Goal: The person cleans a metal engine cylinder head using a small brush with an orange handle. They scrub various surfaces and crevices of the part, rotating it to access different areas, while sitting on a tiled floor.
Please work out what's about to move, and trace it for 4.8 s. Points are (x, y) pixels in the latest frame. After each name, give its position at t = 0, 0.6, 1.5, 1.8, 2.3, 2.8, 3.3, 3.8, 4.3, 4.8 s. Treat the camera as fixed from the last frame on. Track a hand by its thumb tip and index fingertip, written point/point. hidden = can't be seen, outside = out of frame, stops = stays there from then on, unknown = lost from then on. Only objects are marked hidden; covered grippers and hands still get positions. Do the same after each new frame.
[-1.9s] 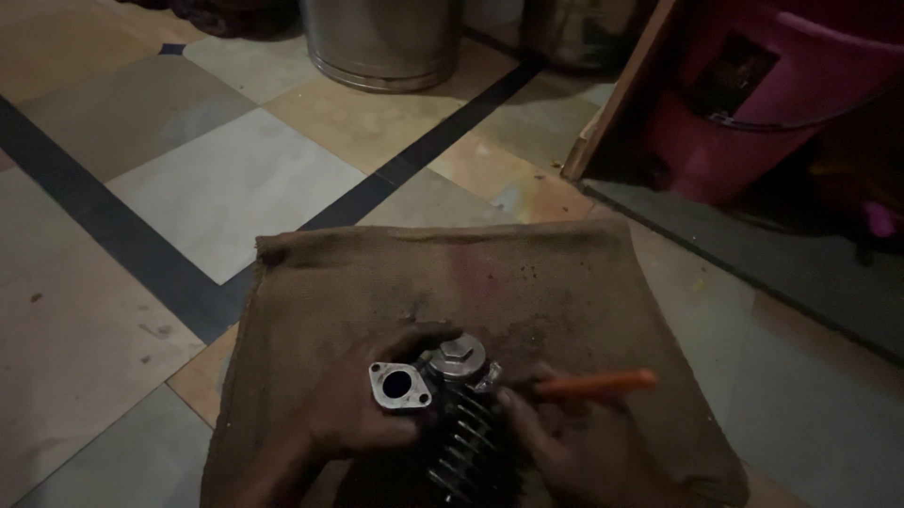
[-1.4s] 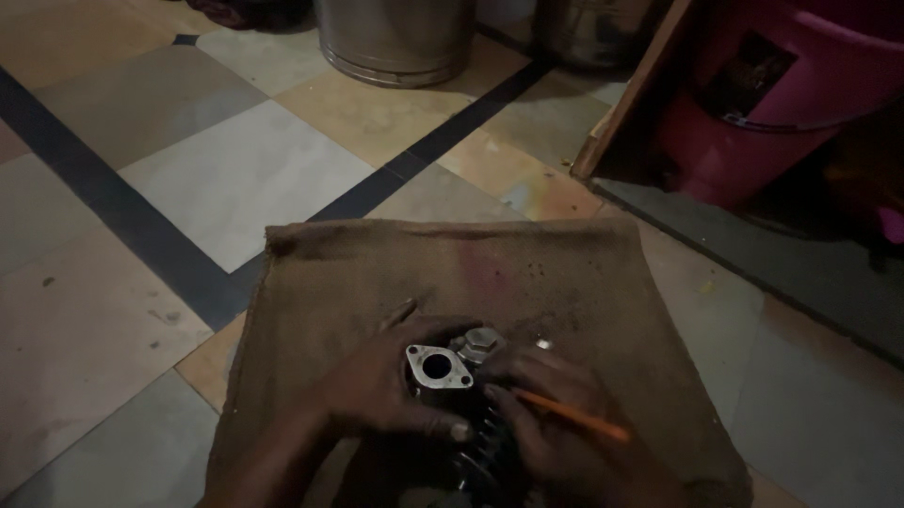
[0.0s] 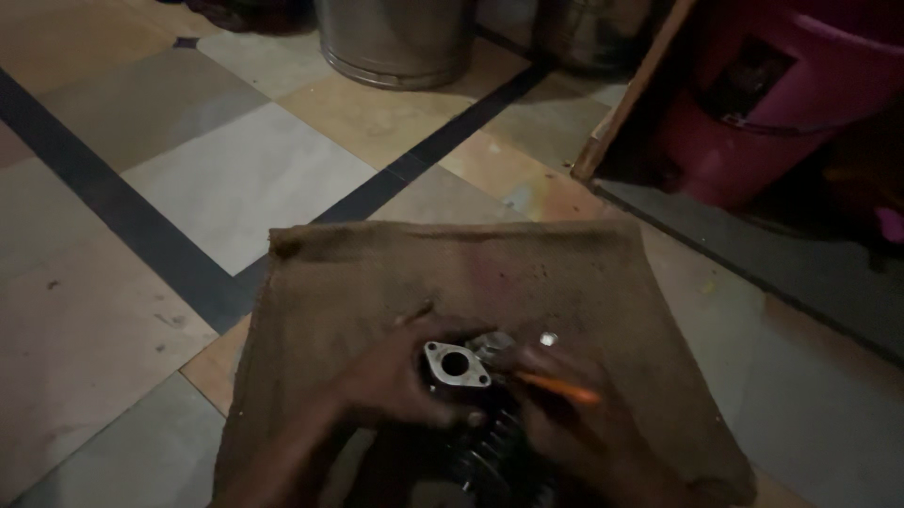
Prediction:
metal engine cylinder head: (480, 409) (472, 399) (436, 375) (445, 389) (445, 398) (425, 381) (425, 380) (431, 393) (459, 404) (445, 386)
small brush with orange handle: (541, 382) (584, 421) (628, 391) (584, 406) (568, 446) (584, 458) (601, 420) (608, 410) (623, 437) (599, 442)
left hand: (471, 429)/(489, 331) (452, 408)/(474, 327) (386, 335)/(413, 311) (403, 352)/(442, 311) (408, 356)/(444, 315) (370, 320)/(391, 317) (372, 315)/(398, 314) (401, 344)/(436, 315) (436, 371)/(463, 333) (439, 334)/(458, 302)
right hand: (537, 407)/(530, 381) (546, 433)/(544, 412) (531, 378)/(527, 369) (502, 385)/(496, 373) (521, 417)/(520, 407) (524, 424)/(529, 403) (514, 394)/(513, 383) (516, 387)/(519, 379) (536, 409)/(548, 397) (510, 410)/(512, 391)

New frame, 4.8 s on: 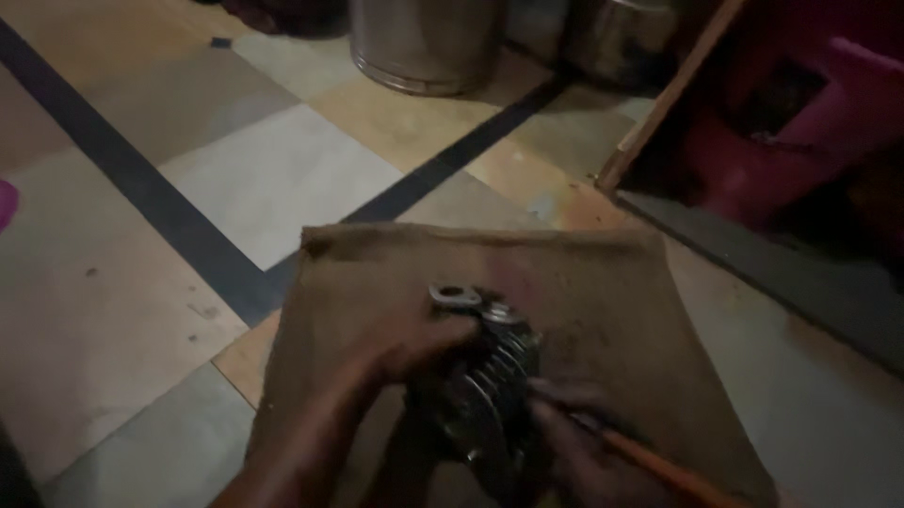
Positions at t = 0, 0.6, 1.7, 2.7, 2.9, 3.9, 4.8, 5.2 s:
metal engine cylinder head: (477, 388) (451, 339) (470, 348) (475, 355) (471, 362) (495, 375) (474, 352) (474, 351)
small brush with orange handle: (629, 450) (648, 339) (634, 419) (621, 432) (586, 437) (664, 422) (637, 382) (632, 386)
left hand: (474, 338)/(490, 308) (375, 288)/(415, 303) (455, 292)/(437, 273) (468, 333)/(460, 267) (472, 344)/(473, 276) (508, 349)/(487, 280) (464, 333)/(463, 289) (469, 330)/(477, 288)
right hand: (540, 415)/(542, 397) (630, 397)/(623, 392) (573, 396)/(570, 377) (548, 407)/(551, 388) (536, 414)/(538, 396) (616, 413)/(608, 379) (561, 373)/(558, 361) (560, 368)/(557, 366)

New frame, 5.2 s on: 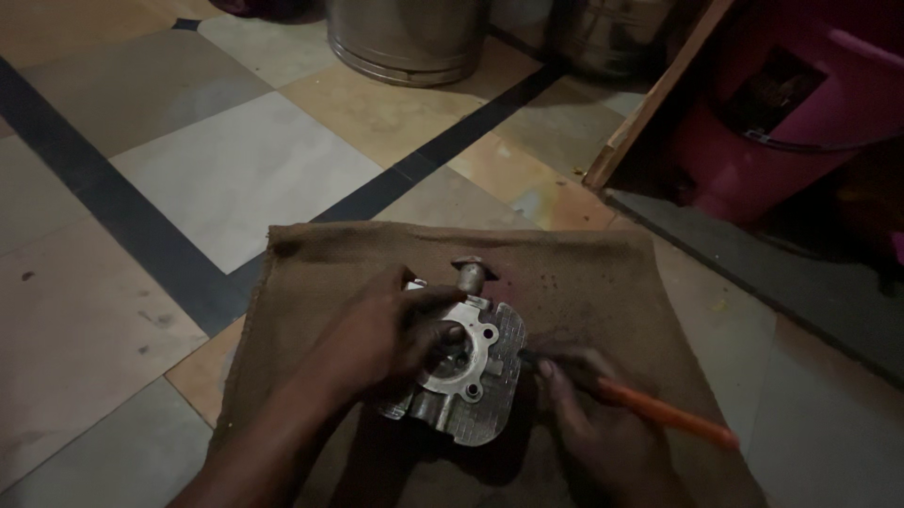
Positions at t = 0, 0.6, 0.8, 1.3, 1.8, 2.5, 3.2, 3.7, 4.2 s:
small brush with orange handle: (624, 397) (635, 409) (630, 401) (608, 410) (637, 405) (629, 418) (631, 436) (621, 420) (621, 418)
right hand: (546, 376)/(542, 373) (554, 393)/(557, 388) (555, 396)/(556, 376) (551, 410)/(549, 378) (554, 399)/(553, 384) (536, 415)/(533, 393) (537, 423)/(535, 398) (532, 418)/(522, 397) (527, 417)/(535, 397)

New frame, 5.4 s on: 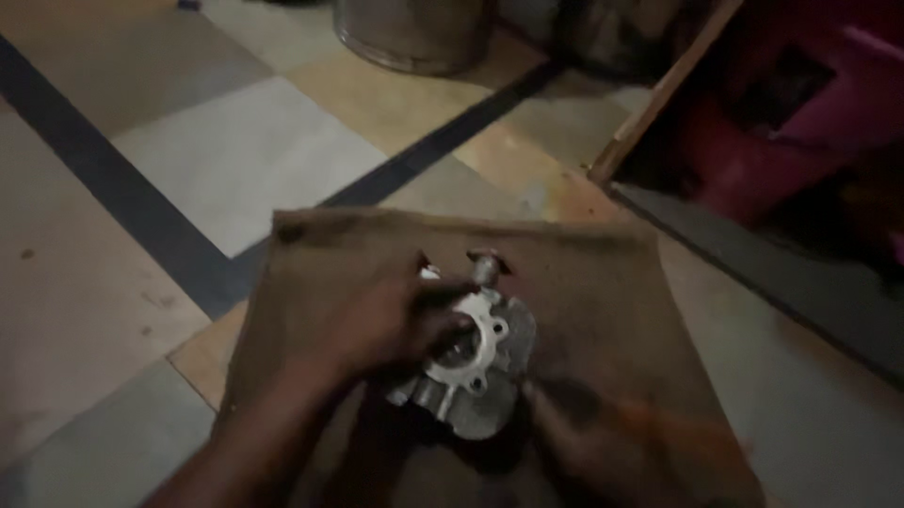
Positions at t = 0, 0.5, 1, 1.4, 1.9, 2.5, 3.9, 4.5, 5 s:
small brush with orange handle: (633, 418) (642, 398) (592, 445) (624, 421) (609, 455) (637, 426) (629, 400) (619, 423) (593, 429)
left hand: (455, 321)/(469, 282) (458, 316)/(429, 240) (457, 316)/(439, 257) (460, 317)/(442, 252) (463, 316)/(442, 252) (459, 320)/(443, 255) (459, 329)/(451, 259) (460, 323)/(453, 251) (459, 321)/(453, 251)
right hand: (536, 388)/(535, 364) (545, 371)/(553, 359) (545, 397)/(538, 372) (525, 382)/(531, 372) (542, 403)/(541, 386) (537, 399)/(553, 391) (530, 376)/(541, 366) (553, 368)/(562, 353) (529, 361)/(533, 350)

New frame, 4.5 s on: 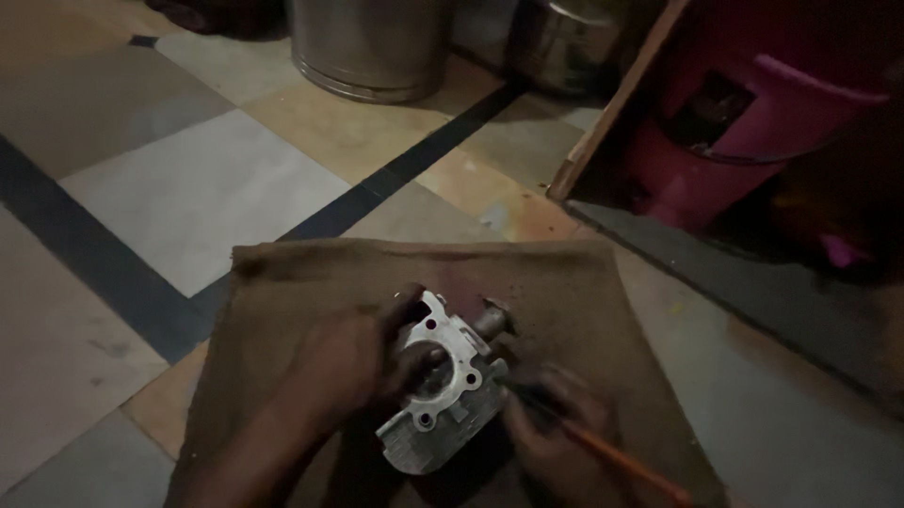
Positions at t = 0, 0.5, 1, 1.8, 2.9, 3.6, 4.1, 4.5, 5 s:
small brush with orange handle: (589, 439) (562, 447) (579, 444) (605, 389) (598, 385) (607, 378) (599, 378) (600, 375) (558, 358)
left hand: (429, 352)/(420, 281) (428, 349)/(419, 280) (437, 347)/(419, 281) (435, 349)/(423, 278) (432, 352)/(420, 280) (435, 352)/(418, 282) (431, 351)/(421, 283) (430, 352)/(420, 285) (438, 354)/(453, 291)
right hand: (524, 388)/(531, 373) (498, 385)/(501, 373) (507, 397)/(504, 388) (519, 372)/(525, 385) (509, 371)/(517, 390) (516, 372)/(520, 367) (523, 367)/(521, 376) (514, 373)/(514, 391) (491, 403)/(488, 408)

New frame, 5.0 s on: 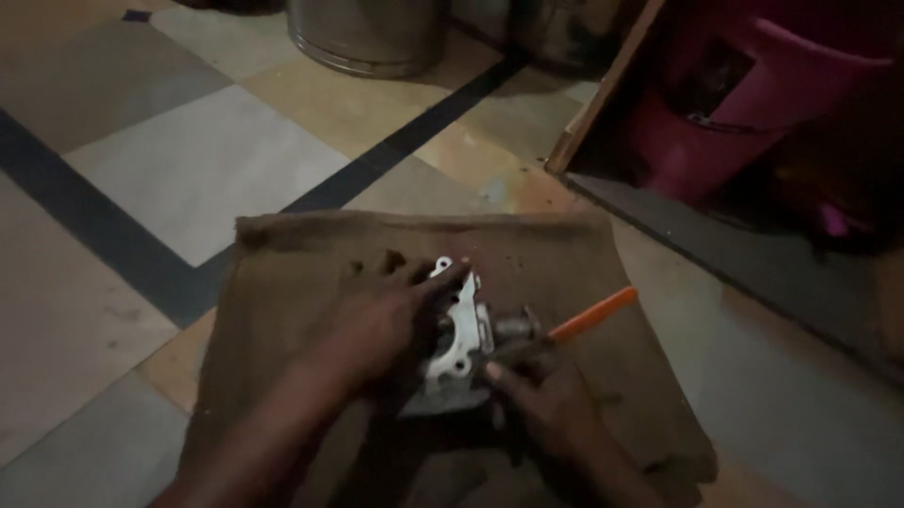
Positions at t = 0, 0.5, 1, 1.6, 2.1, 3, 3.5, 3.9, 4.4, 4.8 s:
metal engine cylinder head: (441, 339) (410, 298) (418, 292) (455, 384) (461, 379) stops
small brush with orange handle: (561, 332) (633, 399) (806, 415) (724, 403) (668, 395) (667, 417) (680, 442) (651, 414) (659, 442) (667, 414)
left hand: (444, 327)/(459, 267) (444, 337)/(429, 267) (433, 343)/(433, 266) (504, 436)/(482, 337) (514, 448)/(492, 334) (510, 449)/(484, 335) (507, 444)/(487, 334) (508, 442)/(487, 338) (511, 439)/(488, 327) (515, 440)/(493, 327)
right hand: (495, 375)/(492, 380) (559, 376)/(554, 366) (702, 371)/(642, 289) (608, 396)/(597, 333) (558, 393)/(558, 368) (548, 425)/(535, 388) (548, 435)/(536, 400) (536, 418)/(527, 387) (533, 424)/(526, 400) (536, 413)/(527, 383)

